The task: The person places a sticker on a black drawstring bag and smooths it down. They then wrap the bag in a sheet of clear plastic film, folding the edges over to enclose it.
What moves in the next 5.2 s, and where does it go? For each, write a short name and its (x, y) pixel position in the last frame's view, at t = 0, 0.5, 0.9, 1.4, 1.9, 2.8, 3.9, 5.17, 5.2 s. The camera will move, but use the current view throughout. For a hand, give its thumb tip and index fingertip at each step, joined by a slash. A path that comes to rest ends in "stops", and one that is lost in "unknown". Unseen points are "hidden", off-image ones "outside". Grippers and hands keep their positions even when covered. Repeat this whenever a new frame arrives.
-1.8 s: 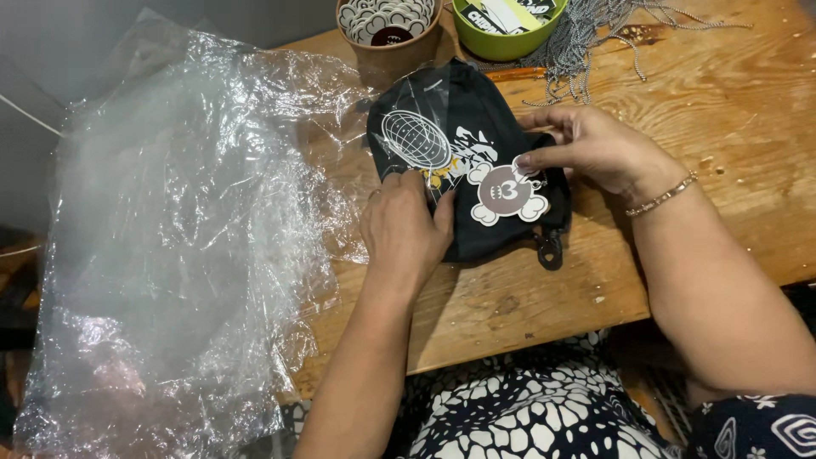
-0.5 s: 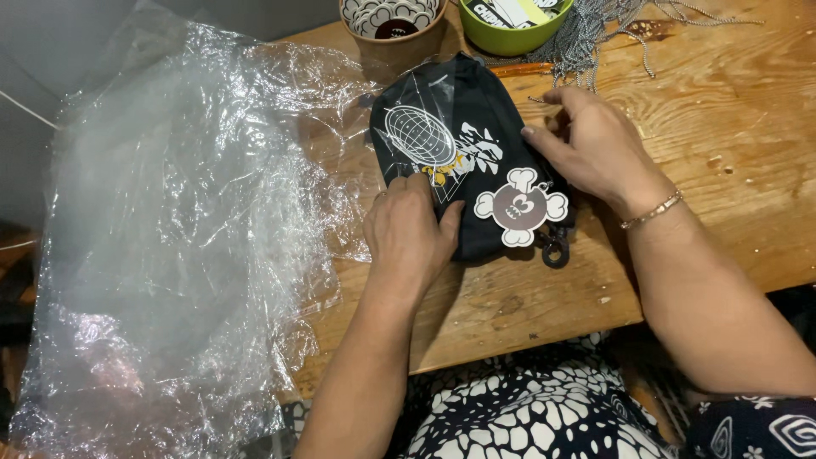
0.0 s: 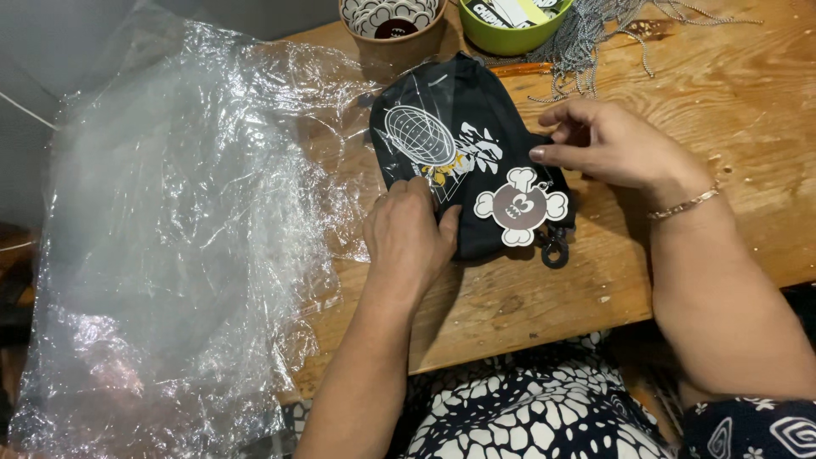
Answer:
black printed pouch: (469, 159) (468, 161) (477, 162) (479, 156) (477, 152) (460, 151) (461, 154) (448, 163) (448, 162)
clear plastic bag: (360, 130) (359, 130) (360, 129) (356, 129) (354, 129) (350, 129) (351, 131) (342, 139) (341, 139)
skull and crossbones tag: (520, 207) (517, 209) (519, 215) (516, 213) (506, 208) (486, 213) (484, 208) (458, 215) (459, 215)
left hand: (457, 210)/(424, 206) (447, 214)/(427, 217) (451, 205)/(419, 208) (435, 233)/(418, 237) (437, 252)/(426, 249) (435, 246)/(427, 239) (439, 253)/(432, 250) (447, 189)/(412, 188) (448, 185)/(410, 173)
right hand: (538, 158)/(537, 130) (521, 138)/(523, 136) (536, 147)/(536, 145) (546, 149)/(543, 145) (542, 142)/(540, 138) (489, 252)/(501, 192) (535, 143)/(560, 121) (521, 138)/(527, 133) (520, 135)/(527, 127)

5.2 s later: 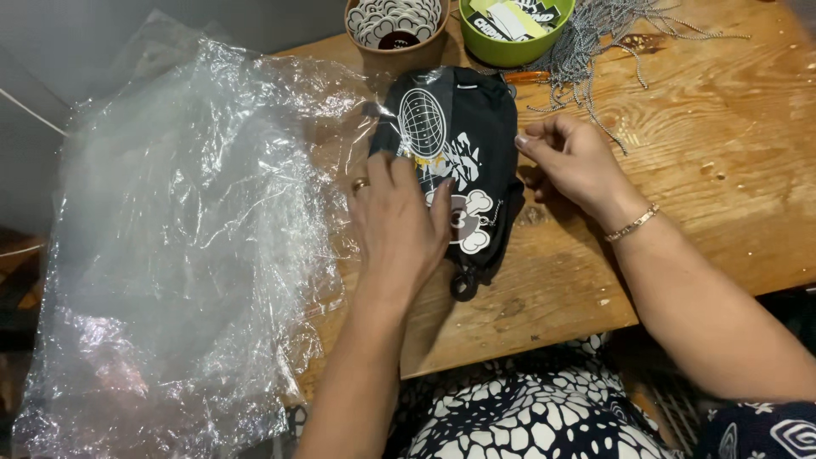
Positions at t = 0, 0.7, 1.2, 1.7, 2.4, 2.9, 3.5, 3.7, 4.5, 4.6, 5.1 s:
black printed pouch: (449, 168) (441, 175) (440, 188) (433, 193) (437, 200) (434, 200) (434, 202) (437, 202) (453, 208) (459, 206) (473, 190)
clear plastic bag: (347, 145) (342, 151) (344, 156) (338, 158) (342, 167) (337, 164) (339, 164) (341, 164) (358, 155) (362, 153) (377, 136)
skull and crossbones tag: (460, 219) (459, 224) (452, 237) (452, 241) (448, 249) (445, 248) (450, 249) (455, 248) (474, 262) (481, 260) (481, 240)
left hand: (450, 189)/(413, 178) (464, 149)/(415, 138) (472, 87)/(427, 65) (470, 100)/(446, 68) (437, 122)/(421, 111) (435, 92)/(426, 105) (459, 102)/(431, 86) (478, 103)/(429, 82) (536, 111)/(472, 76) (545, 117)/(479, 72) (492, 164)/(451, 138)
right hand: (519, 142)/(525, 135) (483, 141)/(485, 111) (484, 158)/(480, 124) (481, 164)/(466, 120) (472, 169)/(465, 140) (475, 169)/(470, 154) (483, 150)/(478, 152) (481, 137)/(479, 153) (488, 129)/(482, 88) (487, 127)/(483, 90) (508, 108)/(516, 84)

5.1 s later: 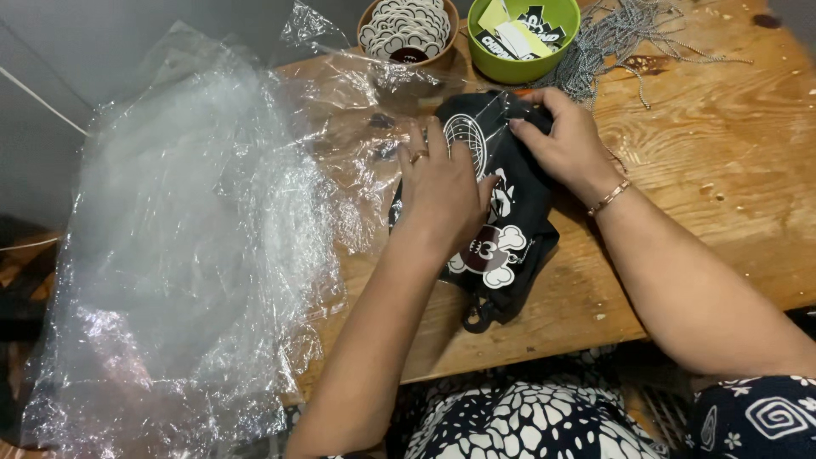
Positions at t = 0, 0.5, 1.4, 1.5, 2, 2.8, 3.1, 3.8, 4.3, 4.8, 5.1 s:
black printed pouch: (477, 201) (479, 200) (479, 195) (478, 194) (471, 179) (467, 185) (458, 196) (440, 216) (434, 208) stops
clear plastic bag: (385, 145) (387, 149) (389, 147) (388, 145) (384, 138) (380, 148) (382, 155) (389, 163) stops
skull and crossbones tag: (483, 250) (486, 250) (502, 254) (502, 253) (500, 231) (501, 235) (490, 247) (463, 276) (459, 266) (443, 261) (444, 258)
left hand: (496, 177)/(457, 150) (489, 186)/(461, 143) (525, 336)/(515, 186) (515, 335)/(511, 190) (507, 297)/(498, 184) (544, 250)/(474, 159) (559, 230)/(474, 140) (515, 178)/(490, 141) (511, 174)/(473, 142) (443, 158)/(408, 133) (454, 171)/(414, 140)
right hand: (513, 123)/(523, 100) (504, 217)/(524, 180) (519, 132)/(544, 84) (517, 132)/(536, 90) (523, 128)/(525, 80) (524, 120)/(516, 92) (519, 122)/(512, 113) (515, 141)/(513, 132) (538, 136)/(542, 127) (504, 289)/(499, 234) (497, 250)/(496, 201)

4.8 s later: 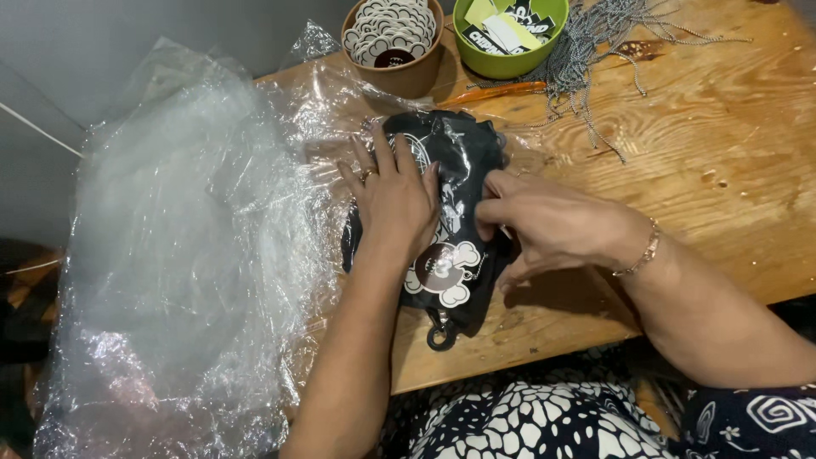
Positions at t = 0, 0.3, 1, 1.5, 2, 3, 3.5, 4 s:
black printed pouch: (427, 217) (426, 215) (424, 211) (424, 196) (425, 186) (425, 186) (433, 182) (455, 177)
clear plastic bag: (385, 176) (385, 174) (384, 174) (384, 164) (387, 157) (384, 158) (394, 160) (398, 166)
skull and crossbones tag: (440, 268) (441, 264) (437, 272) (440, 257) (459, 232) (448, 234) (465, 224) (491, 210)
left hand: (434, 164)/(398, 139) (446, 175)/(405, 146) (448, 176)/(408, 146) (451, 185)/(415, 153) (475, 237)/(446, 224) (439, 232)/(430, 237) (455, 214)/(445, 226) (478, 193)/(464, 199)
right hand: (503, 293)/(496, 237) (494, 253)/(490, 203) (466, 328)/(458, 265) (463, 326)/(469, 258) (464, 276)/(493, 228) (480, 207)/(522, 212) (488, 186)/(510, 191) (512, 166)/(518, 169)

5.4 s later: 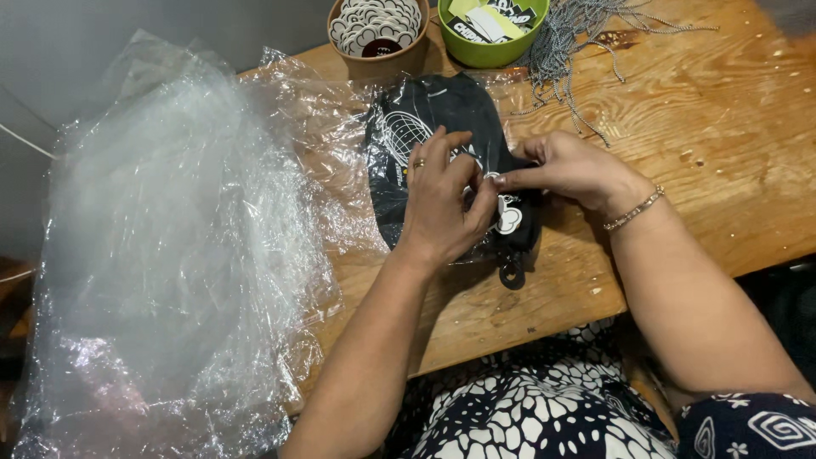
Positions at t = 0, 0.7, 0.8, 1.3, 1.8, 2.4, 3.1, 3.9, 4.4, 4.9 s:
black printed pouch: (449, 168) (440, 164) (438, 164) (440, 165) (438, 167) (431, 165) (429, 163) (422, 166) stops
clear plastic bag: (393, 161) (385, 158) (385, 158) (385, 159) (386, 161) (383, 161) (384, 161) (382, 161) (383, 158) (376, 153)
skull and crossbones tag: (497, 204) (482, 195) (479, 195) (469, 196) (469, 198) (456, 184) (455, 187) (443, 180) (445, 178) (459, 182)
left hand: (486, 184)/(471, 193) (489, 176)/(459, 181) (469, 161)/(445, 166) (445, 167)/(396, 143) (444, 167)/(393, 146) (478, 171)/(395, 142) (494, 217)/(393, 144) (496, 220)/(395, 147) (493, 216)/(393, 142) (494, 190)/(444, 176)
right hand: (503, 182)/(507, 170) (499, 198)/(494, 156) (513, 221)/(501, 152) (525, 240)/(494, 140) (525, 229)/(503, 138) (480, 205)/(489, 127) (491, 201)/(495, 137) (476, 211)/(489, 137) (473, 216)/(490, 203) (493, 280)/(504, 235)

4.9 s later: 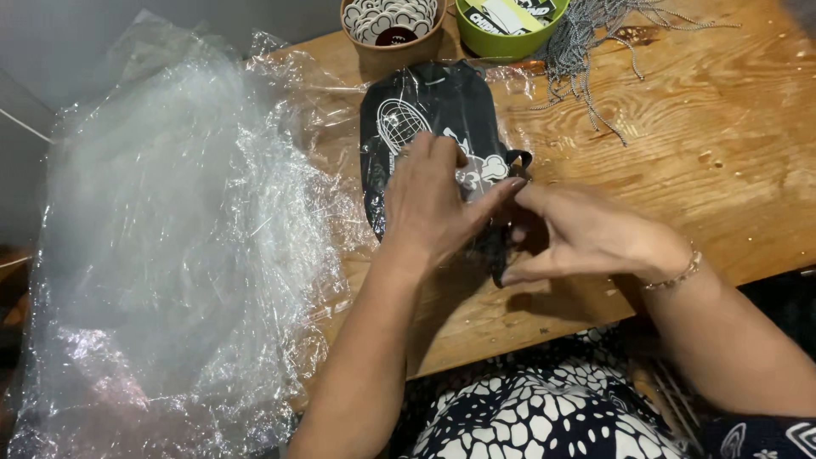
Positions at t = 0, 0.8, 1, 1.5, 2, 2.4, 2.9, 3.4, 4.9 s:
black printed pouch: (432, 156) (432, 161) (432, 163) (427, 159) (427, 159) (422, 158) (416, 159) (415, 157) (404, 162)
skull and crossbones tag: (474, 177) (474, 173) (473, 175) (464, 173) (460, 171) (453, 170) (445, 172) (447, 173) (454, 176)
left hand: (512, 187)/(459, 171) (504, 196)/(474, 203) (505, 218)/(476, 212) (503, 229)/(481, 234) (484, 240)/(474, 229) (489, 244)/(480, 237) (494, 242)/(484, 234) (481, 249)/(474, 232) (445, 157)/(407, 126)
right hand: (506, 279)/(518, 233) (505, 277)/(502, 234) (507, 261)/(506, 226) (507, 246)/(503, 215) (495, 234)/(497, 212) (486, 222)/(488, 203) (493, 239)/(480, 207) (480, 259)/(470, 217) (484, 155)/(478, 143)

